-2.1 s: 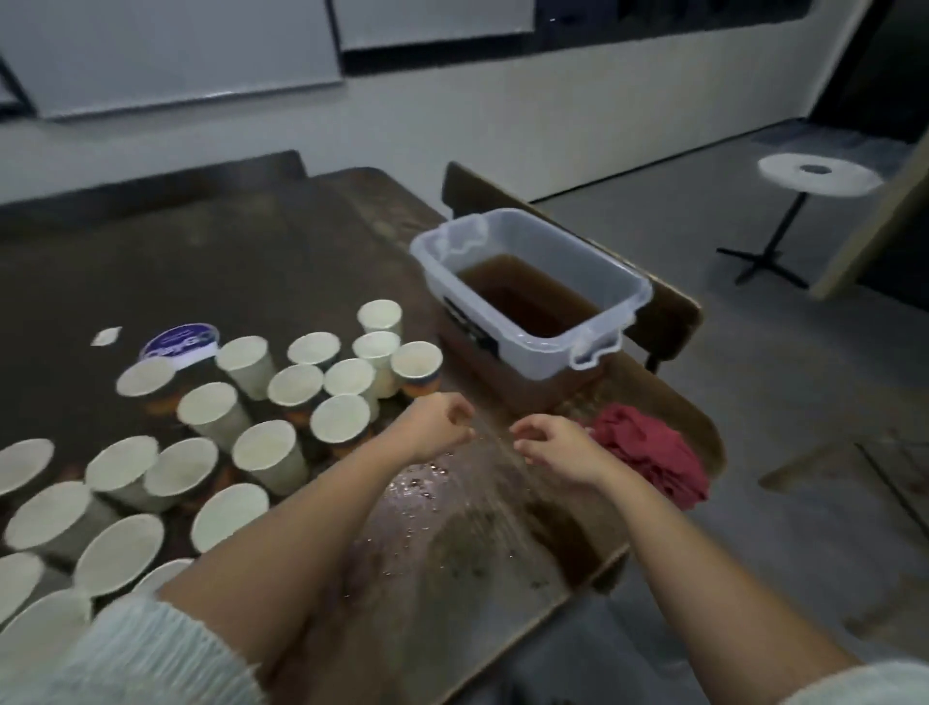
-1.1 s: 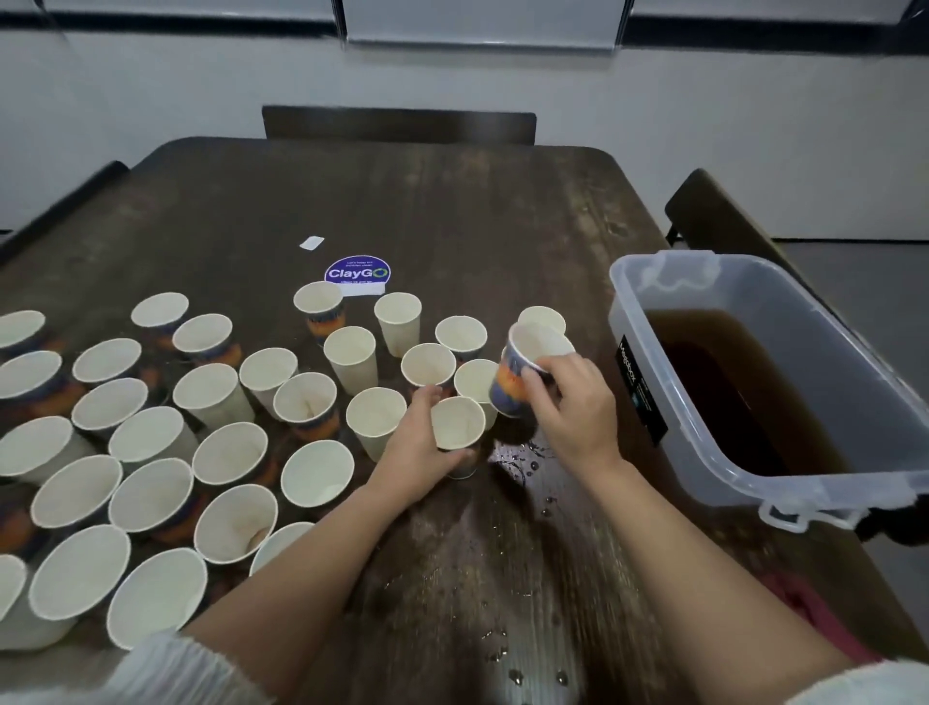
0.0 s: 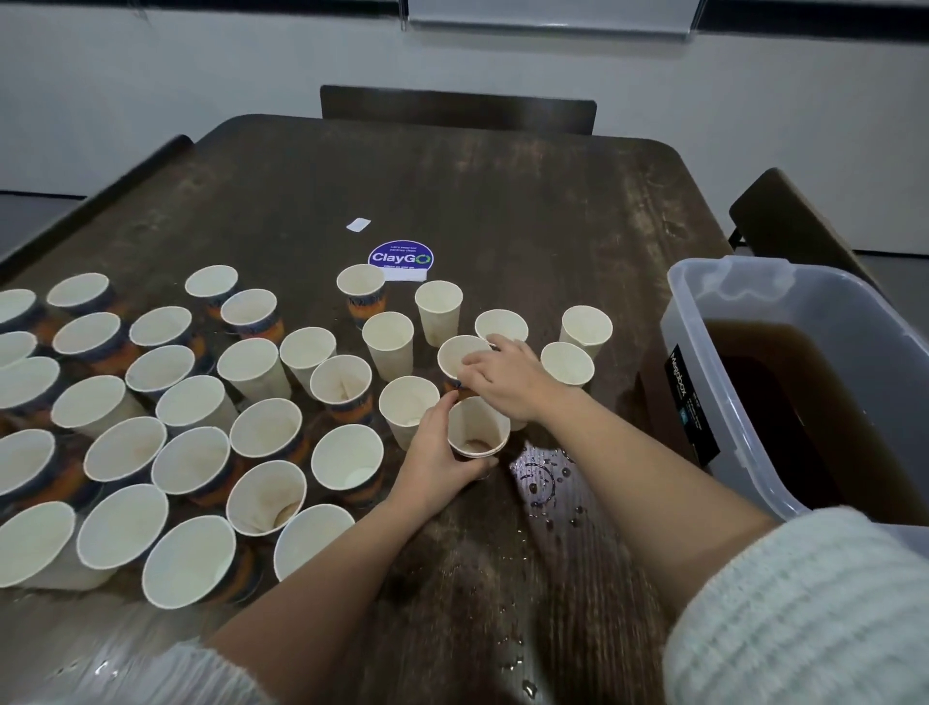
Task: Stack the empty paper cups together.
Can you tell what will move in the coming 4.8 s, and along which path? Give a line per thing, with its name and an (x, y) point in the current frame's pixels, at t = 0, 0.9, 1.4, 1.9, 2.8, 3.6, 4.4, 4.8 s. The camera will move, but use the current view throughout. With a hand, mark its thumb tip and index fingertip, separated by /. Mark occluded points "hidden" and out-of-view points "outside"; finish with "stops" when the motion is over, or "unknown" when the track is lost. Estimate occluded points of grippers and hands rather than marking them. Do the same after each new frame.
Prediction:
blue and orange paper cup: (478, 442) (481, 451) (468, 430) (467, 431) (467, 467) (473, 494) (491, 470) (488, 475)
blue and orange paper cup: (462, 362) (478, 403) (467, 380) (471, 381) hidden hidden hidden hidden
blue and orange paper cup: (501, 330) (501, 330) (489, 339) (496, 316) (474, 414) (482, 441) hidden hidden
white paper cup: (515, 411) (515, 411) (515, 411) (515, 411) (515, 411) (511, 373) (501, 412) (498, 418)
white paper cup: (566, 369) (566, 369) (566, 369) (566, 369) (566, 369) (566, 369) (555, 385) (552, 396)
left hand: (503, 458)/(462, 391) (499, 429)/(447, 358) (491, 403)/(435, 353) (490, 401)/(435, 350) (491, 443)/(469, 395) (499, 468)/(452, 404) (512, 436)/(489, 386) (512, 444)/(479, 383)
right hand: (460, 363)/(461, 366) (482, 405)/(464, 390) (480, 330)/(492, 359) (504, 281)/(505, 323) (483, 386)/(488, 424) (540, 355)/(531, 353) (552, 392)/(548, 368) (549, 386)/(547, 391)

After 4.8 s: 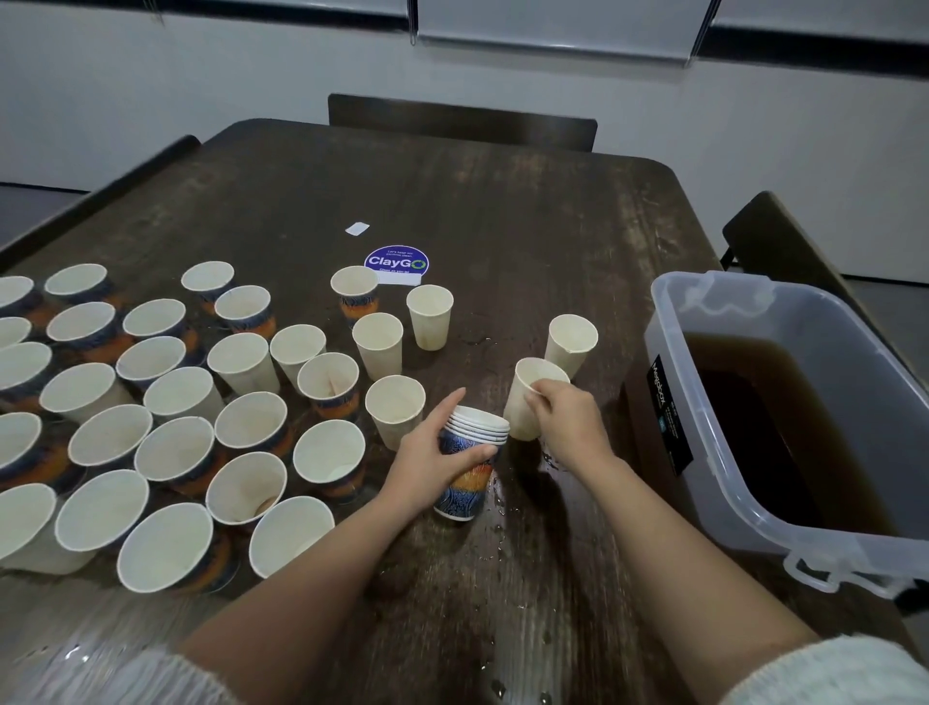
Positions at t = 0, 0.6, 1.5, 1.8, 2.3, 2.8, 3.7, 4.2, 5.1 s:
blue and orange paper cup: (466, 474) (469, 451) (473, 453) (484, 446) (452, 437) (335, 425) (266, 374) (273, 372) (370, 381)
white paper cup: (533, 398) (483, 383) (487, 379) (501, 379) hidden hidden hidden hidden hidden
white paper cup: (569, 345) (569, 345) (556, 369) (523, 334) (463, 349) (345, 342) (297, 303) hidden hidden
white paper cup: (395, 408) (395, 408) (395, 408) (395, 408) (395, 408) (399, 394) (409, 365) (324, 296) (405, 322)
left hand: (491, 445)/(463, 384) (496, 423)/(468, 367) (495, 421)/(468, 372) (511, 415)/(469, 359) (476, 398)/(432, 334) (372, 372)/(368, 321) (304, 328)/(295, 277) (323, 345)/(306, 273) (364, 415)/(360, 327)
right hand: (532, 391)/(530, 396) (491, 377)/(490, 399) (552, 353)/(566, 365) (542, 309)/(550, 337) (482, 339)/(466, 334) (367, 342)/(362, 318) (431, 352)/(437, 370) (353, 290)/(340, 308) (384, 355)/(413, 348)

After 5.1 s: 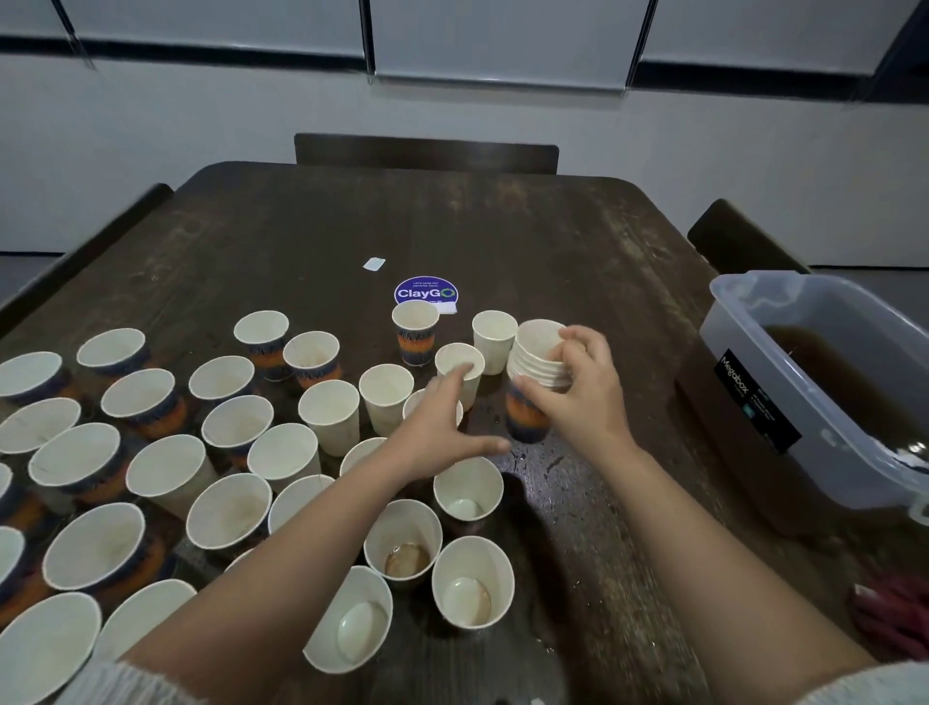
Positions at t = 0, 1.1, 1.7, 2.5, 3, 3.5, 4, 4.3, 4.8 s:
blue and orange paper cup: (530, 407) (568, 456) stops
white paper cup: (541, 346) (582, 412) stops
blue and orange paper cup: (467, 494) (494, 498) (492, 579) (507, 454) (507, 458) hidden hidden hidden hidden
blue and orange paper cup: (472, 583) (472, 583) (472, 583) (507, 483) (507, 484) (507, 486) (503, 483) (494, 476) (493, 474)
blue and orange paper cup: (425, 410) (425, 410) (425, 410) (440, 415) (466, 391) (509, 454) (503, 457) (494, 451) (494, 451)
white paper cup: (460, 372) (460, 372) (460, 372) (460, 372) (460, 372) (460, 372) (460, 372) (461, 375) (460, 392)
left hand: (509, 444)/(472, 358) (528, 458)/(534, 418) (489, 637)/(517, 531) (440, 419)/(446, 398) (462, 387)/(461, 385) (511, 454)/(511, 422) (513, 474)/(502, 404) (459, 390)/(471, 347) (466, 362)/(449, 363)
right hand: (519, 381)/(549, 371) (548, 421)/(603, 368) (525, 501)/(520, 459) (480, 502)/(515, 442) (477, 506)/(516, 448) (470, 505)/(508, 445) (470, 507)/(502, 445) (469, 498)/(499, 445) (466, 495)/(499, 444)

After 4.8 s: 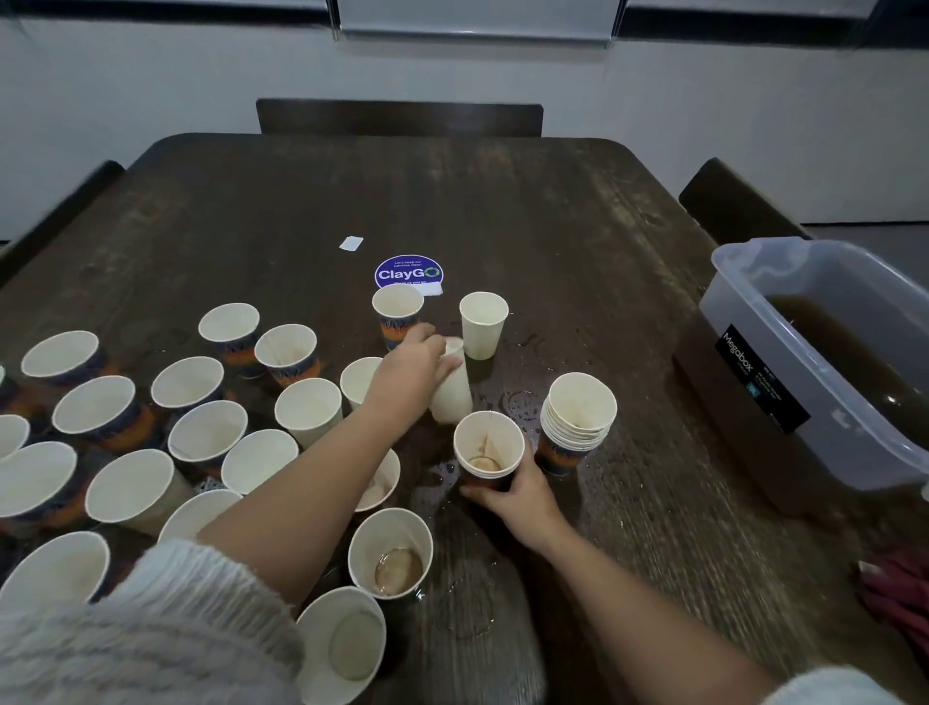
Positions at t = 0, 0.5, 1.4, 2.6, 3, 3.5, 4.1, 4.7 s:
blue and orange paper cup: (489, 472) (494, 475) (489, 443) (484, 448) (485, 448) (489, 450) (481, 443) (479, 441)
white paper cup: (450, 382) (483, 415) (491, 413) (486, 428) hidden hidden hidden hidden
white paper cup: (483, 323) (483, 323) (482, 322) (484, 372) (495, 383) (492, 412) (483, 410) (481, 409)
blue and orange paper cup: (399, 314) (399, 314) (399, 314) (399, 314) (399, 314) (399, 314) (404, 306) (442, 307)
left hand: (454, 352)/(437, 354) (494, 428)/(470, 430) (476, 342)/(479, 303) (482, 367)/(455, 368) (497, 375)/(478, 360) (513, 427)/(500, 370) (425, 310)/(403, 277) (443, 284)/(429, 291)
right hand: (462, 492)/(493, 437) (459, 492)/(492, 430) (461, 462)/(497, 411) (456, 460)/(494, 407) stops

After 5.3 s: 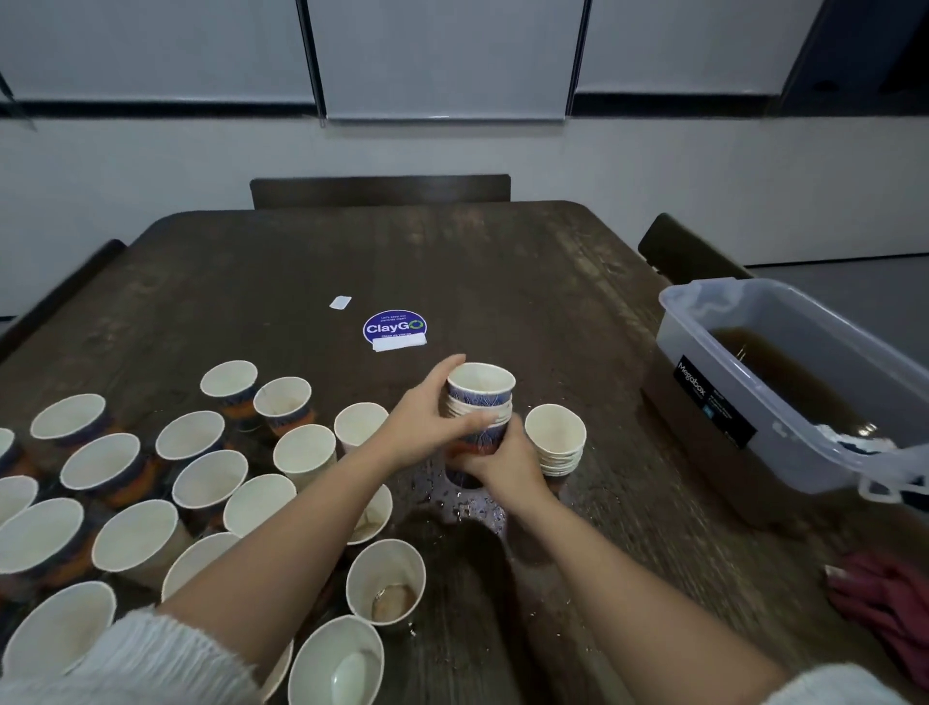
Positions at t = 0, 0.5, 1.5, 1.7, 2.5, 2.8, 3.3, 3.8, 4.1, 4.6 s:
blue and orange paper cup: (552, 477) (552, 477) (545, 479) (530, 484) stops
blue and orange paper cup: (472, 454) (565, 402) hidden hidden hidden hidden hidden hidden hidden hidden
blue and orange paper cup: (480, 392) (575, 350) (558, 412) (548, 411) stops
stained blue and orange paper cup: (386, 584) (386, 584) (386, 584) (386, 584) (442, 535) (488, 460) (472, 486) (440, 510) (442, 502) (439, 492)
blue and orange paper cup: (337, 664) (337, 664) (337, 664) (337, 664) (352, 685) (428, 587) (428, 587) (437, 558) (437, 546) (433, 530)
blue and orange paper cup: (372, 515) (372, 515) (372, 515) (372, 515) (372, 515) (372, 515) (372, 515) (372, 515) (368, 515) (385, 434)
left hand: (498, 413)/(468, 359) (580, 345)/(561, 312) (502, 455)/(487, 411) (430, 506)/(424, 483) (376, 568)/(354, 565) (421, 507)/(401, 504) (405, 491)/(405, 490) (420, 493)/(407, 502) (424, 510)/(385, 445) (409, 411)/(366, 363)
right hand: (446, 459)/(484, 419) (529, 414)/(580, 363) (516, 521)/(545, 496) (491, 525)/(514, 501) (467, 499)/(462, 516) (530, 431)/(529, 462) (512, 447)/(517, 489) (458, 488)/(455, 467) (464, 476)/(453, 470) (460, 469)/(446, 476)

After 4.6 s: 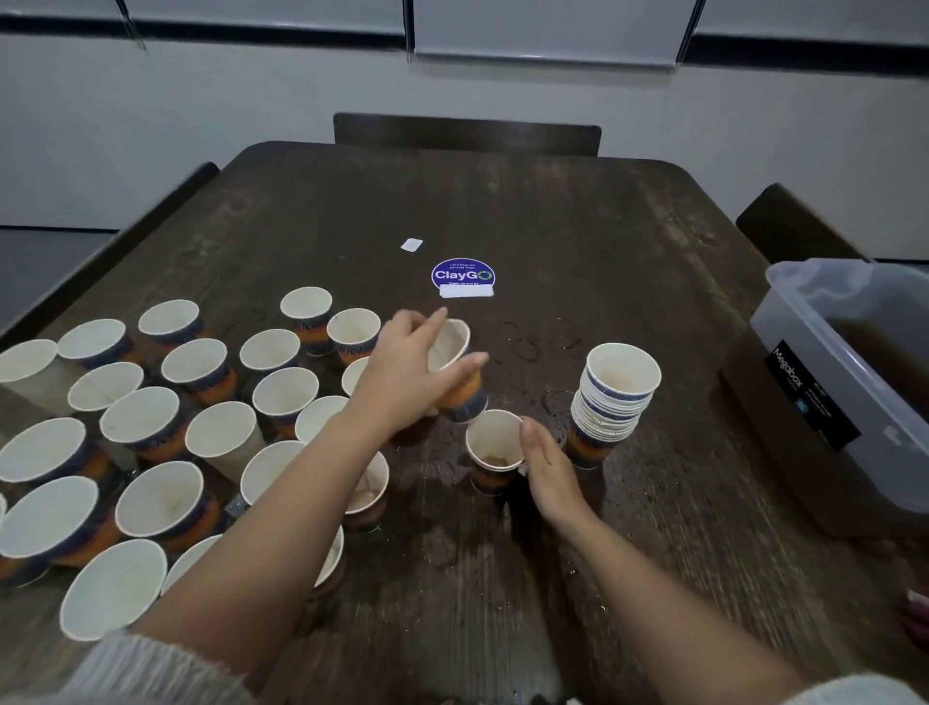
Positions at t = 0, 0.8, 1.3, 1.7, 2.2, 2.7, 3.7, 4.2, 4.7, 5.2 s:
blue and orange paper cup: (493, 470) (494, 475) (488, 474) (490, 471) (490, 472) (485, 475) (446, 505) (442, 527) (456, 504) (450, 480)
blue and orange paper cup: (456, 371) (491, 441) (490, 435) (493, 432) (493, 433) (484, 442) hidden hidden hidden hidden
blue and orange paper cup: (364, 490) (364, 490) (364, 490) (378, 465) (393, 457) (480, 371) (438, 468) (433, 492) hidden hidden
blue and orange paper cup: (328, 560) (328, 560) (328, 560) (328, 560) (328, 560) (311, 576) (276, 611) (340, 541) (458, 457) (446, 437)
left hand: (481, 352)/(441, 300) (503, 491)/(485, 381) (372, 496)/(401, 438) (418, 484)/(408, 418) (422, 458)/(408, 404) (526, 371)/(489, 307) (346, 582)/(367, 472) (390, 506)/(360, 444) (492, 465)/(470, 388) (371, 442)/(308, 380)
right hand: (520, 420)/(502, 425) (469, 491)/(497, 432) (472, 480)/(502, 430) (475, 475)/(505, 427) (475, 478)/(504, 430) (474, 488)/(492, 437) (435, 505)/(462, 444) (431, 525)/(457, 459) (444, 508)/(459, 445) (437, 486)/(460, 428)

